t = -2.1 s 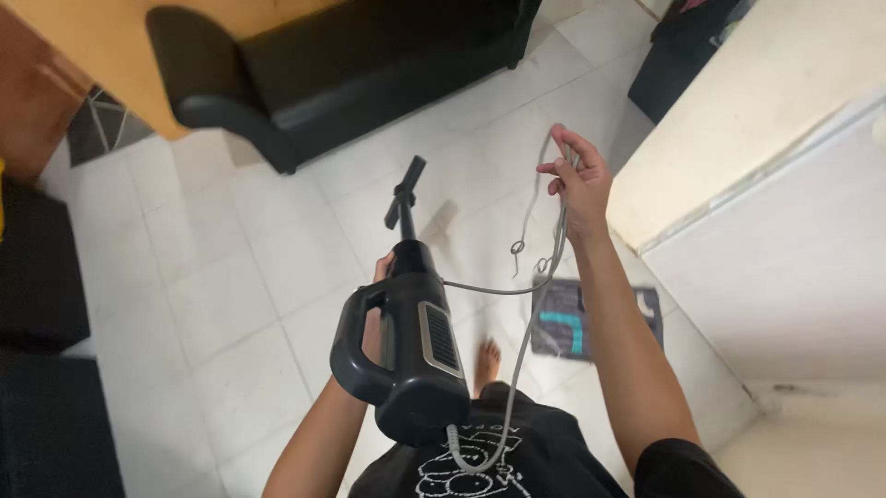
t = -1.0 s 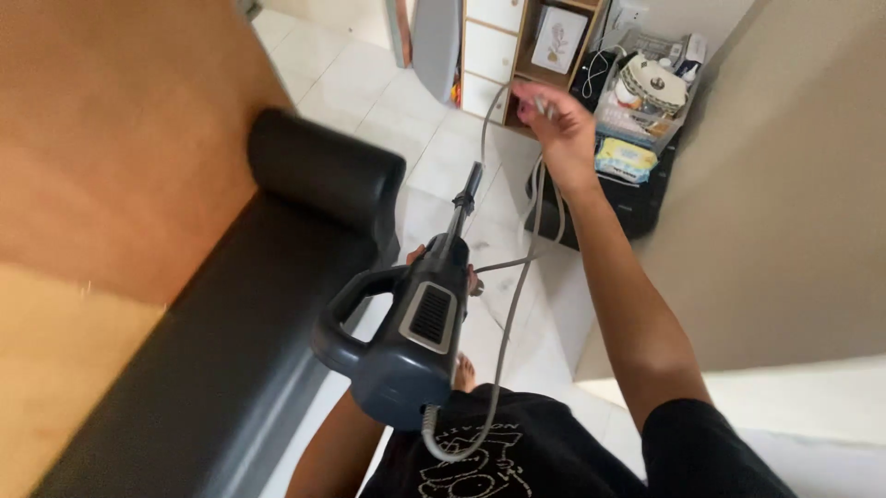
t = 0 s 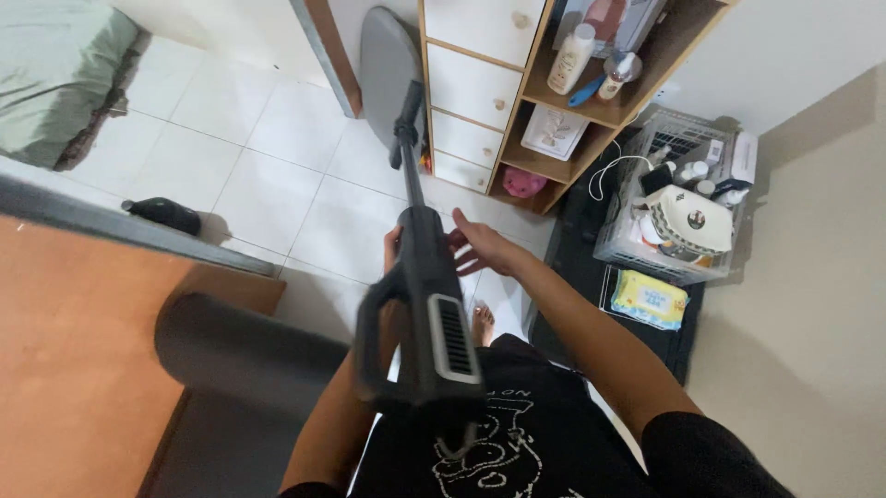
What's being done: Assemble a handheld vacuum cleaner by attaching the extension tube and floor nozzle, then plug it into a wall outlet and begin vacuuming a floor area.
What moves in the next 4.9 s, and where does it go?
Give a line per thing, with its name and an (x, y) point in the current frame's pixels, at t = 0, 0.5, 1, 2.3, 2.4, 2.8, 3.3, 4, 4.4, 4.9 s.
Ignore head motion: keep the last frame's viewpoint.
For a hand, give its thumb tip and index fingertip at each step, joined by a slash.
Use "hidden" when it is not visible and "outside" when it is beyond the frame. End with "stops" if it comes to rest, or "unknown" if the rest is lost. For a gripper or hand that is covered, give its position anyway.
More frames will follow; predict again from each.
black stick vacuum cleaner: (425, 270) (430, 219) (455, 234) (445, 234) (457, 230) (519, 185) (565, 157) (561, 158) (554, 172) (537, 168)
gray power cord with plug: (457, 445) (480, 240) (503, 212) (487, 192) (514, 189) (599, 215) (626, 174) (588, 164) (588, 168) (523, 250)
left hand: (395, 226)/(437, 231) (404, 181)/(445, 182) (423, 197)/(467, 195) (497, 246)/(499, 229) (508, 239)/(507, 212) (530, 184)/(521, 164) (564, 156)/(551, 144) (555, 158)/(547, 144) (532, 167)/(534, 157) (535, 175)/(548, 157)
right hand: (454, 210)/(446, 244) (491, 188)/(495, 190) (505, 198)/(495, 206) (476, 203)/(499, 203) (500, 189)/(519, 199) (660, 155)/(655, 163) (649, 131)/(639, 134) (628, 120)/(629, 128) (630, 117)/(636, 118) (628, 119)/(634, 129)

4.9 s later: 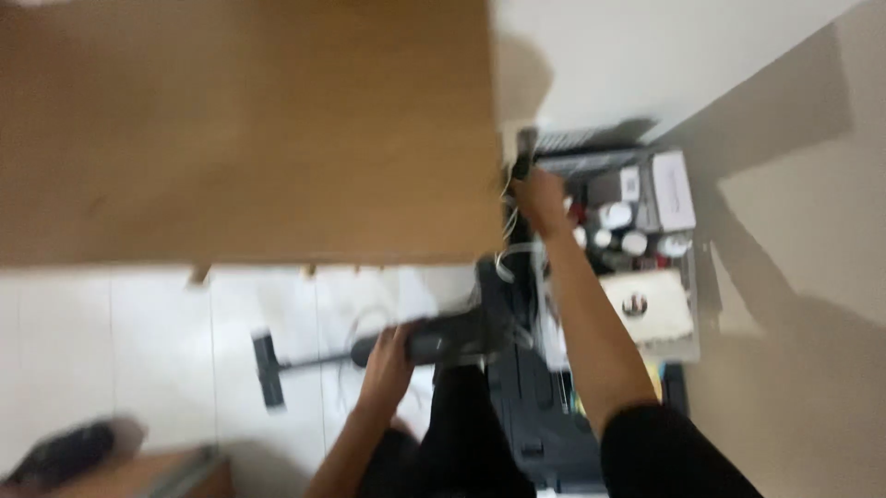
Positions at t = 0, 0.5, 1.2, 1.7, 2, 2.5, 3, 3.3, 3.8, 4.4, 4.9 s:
black stick vacuum cleaner: (408, 343) (332, 416) outside outside outside outside outside outside outside outside outside
gray power cord with plug: (485, 277) (485, 277) (485, 277) (485, 277) (485, 277) (485, 277) outside outside outside outside outside
left hand: (411, 352)/(418, 321) (382, 425)/(384, 403) outside outside/(228, 488) outside/(214, 471) (102, 481)/(162, 448) outside (72, 452)/(68, 429) outside outside outside
right hand: (513, 181)/(527, 186) (383, 438)/(402, 438) outside outside outside outside outside outside outside outside outside

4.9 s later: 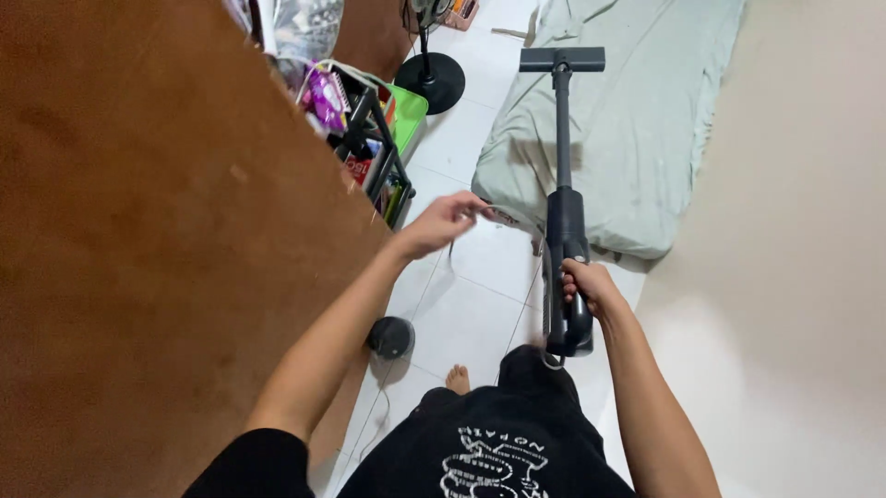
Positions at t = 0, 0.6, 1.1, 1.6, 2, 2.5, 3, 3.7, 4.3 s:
black stick vacuum cleaner: (566, 242) (564, 133) (540, 48) outside outside outside outside outside outside
gray power cord with plug: (485, 210) (462, 162) (476, 79) outside outside outside outside outside outside
left hand: (466, 228)/(483, 213) (456, 151)/(465, 139) (467, 31)/(474, 33) outside outside outside outside outside outside
right hand: (561, 266)/(565, 272) (567, 147)/(570, 151) (540, 61)/(545, 64) outside outside outside outside outside outside

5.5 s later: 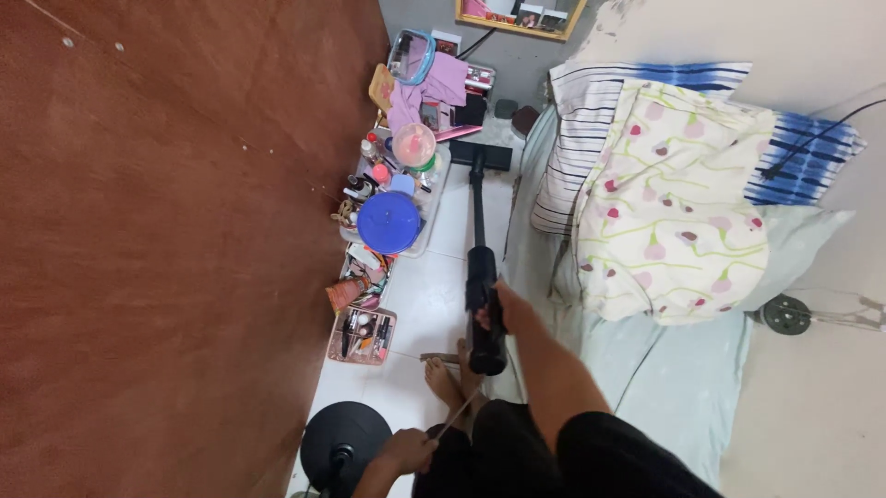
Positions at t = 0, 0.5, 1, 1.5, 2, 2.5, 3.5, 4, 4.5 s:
black stick vacuum cleaner: (482, 281) (471, 300) (480, 337) (518, 379) (541, 420) (533, 392) (546, 280) stops
gray power cord with plug: (440, 434) (438, 451) outside outside outside (544, 471) hidden hidden hidden
pink-framed flat mirror: (457, 133) (457, 133) (457, 133) (457, 133) (457, 133) (457, 133) (457, 133) (457, 133) (434, 138)
left hand: (431, 455)/(421, 462) (420, 433)/(414, 417) (462, 468)/(458, 458) outside outside (497, 489)/(492, 476) (411, 311)/(410, 305) (429, 174)/(427, 171) (447, 146)/(447, 146)
right hand: (491, 281)/(482, 304) (467, 331)/(472, 345) (479, 430)/(481, 449) outside outside (557, 479)/(575, 481) (495, 297)/(503, 287) (481, 172)/(482, 167) (461, 144)/(457, 137)

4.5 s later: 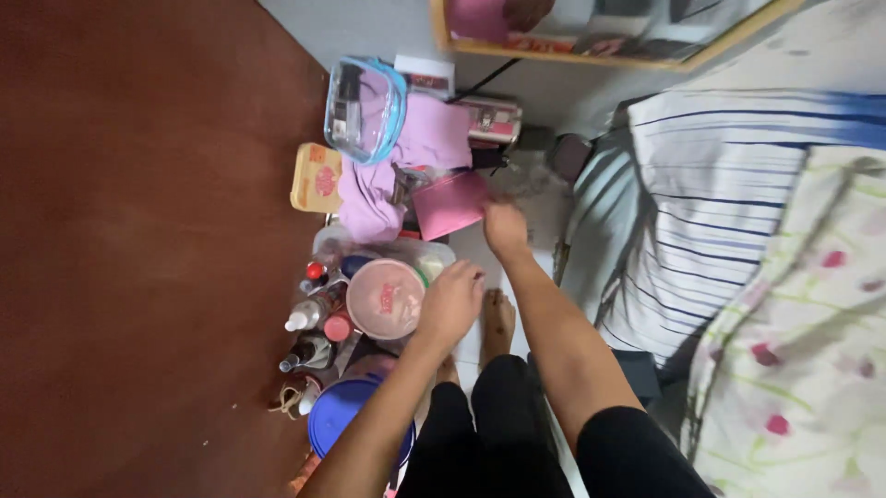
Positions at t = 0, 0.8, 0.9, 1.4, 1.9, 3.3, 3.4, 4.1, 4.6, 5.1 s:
pink-framed flat mirror: (450, 203) (469, 175) stops
left hand: (480, 281)/(480, 276) (521, 229)/(513, 221) (521, 218)/(512, 211) (507, 232)/(500, 229) (493, 251)/(490, 243) (495, 278)/(497, 266) (503, 297)/(506, 291) (517, 427)/(514, 424) outside outside
right hand: (491, 215)/(484, 203) (527, 185)/(533, 164) (526, 175)/(530, 149) (537, 215)/(529, 194) (527, 242)/(521, 234) (546, 269)/(540, 250) (547, 286)/(551, 280) (575, 403)/(562, 397) outside outside

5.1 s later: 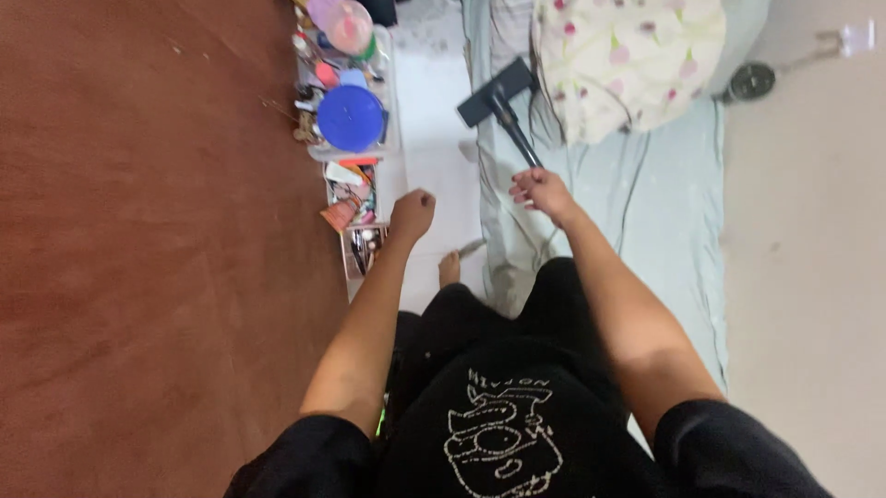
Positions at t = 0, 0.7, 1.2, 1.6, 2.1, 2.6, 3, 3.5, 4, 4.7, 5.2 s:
gray fabric strap: hidden (453, 299) (453, 299) (453, 299) (423, 285) (425, 298) (438, 327) (392, 460) outside (411, 497) hidden
gray fabric strap: (471, 248) (471, 248) (471, 248) (471, 248) (471, 248) (454, 263) (448, 291) (420, 444) outside outside hidden
left hand: (433, 199)/(430, 201) (446, 296)/(449, 295) (428, 336)/(429, 335) (440, 310)/(438, 308) (422, 297)/(419, 290) (429, 294)/(422, 294) (424, 312)/(430, 315) (394, 449)/(398, 444) outside outside outside
right hand: (519, 179)/(514, 180) (504, 288)/(503, 290) (508, 339)/(511, 332) (475, 308)/(470, 304) (461, 266)/(465, 251) (473, 273)/(471, 273) (442, 328)/(437, 313) (382, 474)/(374, 469) outside outside/(414, 494) outside

